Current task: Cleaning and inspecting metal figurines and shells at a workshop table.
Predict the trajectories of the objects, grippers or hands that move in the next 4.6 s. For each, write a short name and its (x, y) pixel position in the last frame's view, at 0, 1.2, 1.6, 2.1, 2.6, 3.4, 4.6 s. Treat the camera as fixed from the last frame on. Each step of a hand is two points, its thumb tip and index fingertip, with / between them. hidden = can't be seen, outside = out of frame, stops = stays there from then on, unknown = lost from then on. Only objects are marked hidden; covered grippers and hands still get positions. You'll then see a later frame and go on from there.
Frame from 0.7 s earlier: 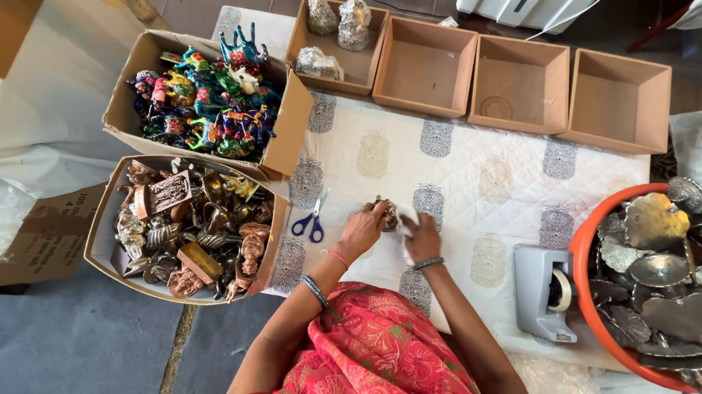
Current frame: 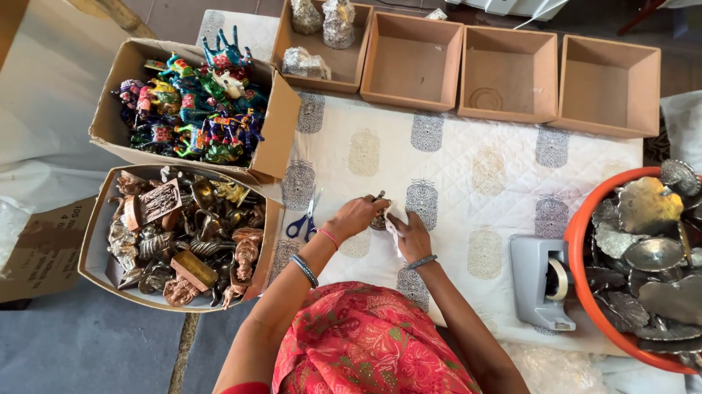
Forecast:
small bronze metal figurine: (380, 214) (375, 200) (372, 201) (371, 205) (374, 201) (372, 203) (378, 204)
white wiping cloth: (395, 227) (379, 221) (382, 224) (377, 224) (391, 234) (377, 220) (394, 213)
left hand: (371, 211)/(387, 201) (380, 196)/(375, 189) (378, 198)/(374, 188) (374, 195)/(372, 186) (375, 187)/(371, 181) (372, 199)/(373, 186) (374, 206)/(381, 189)
right hand: (399, 229)/(389, 213) (389, 231)/(381, 206) (398, 229)/(381, 208) (379, 212)/(381, 189) (399, 237)/(392, 213) (393, 218)/(385, 194) (404, 206)/(395, 196)

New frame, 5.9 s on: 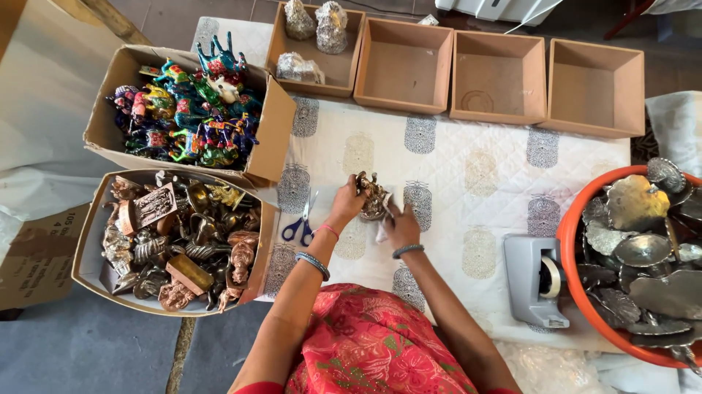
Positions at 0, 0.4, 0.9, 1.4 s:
white wiping cloth: (386, 219) (382, 217) (374, 219) (375, 235)
right hand: (386, 217)/(387, 202) (386, 220)/(388, 199) (366, 237)/(365, 208) (383, 221)/(386, 196)

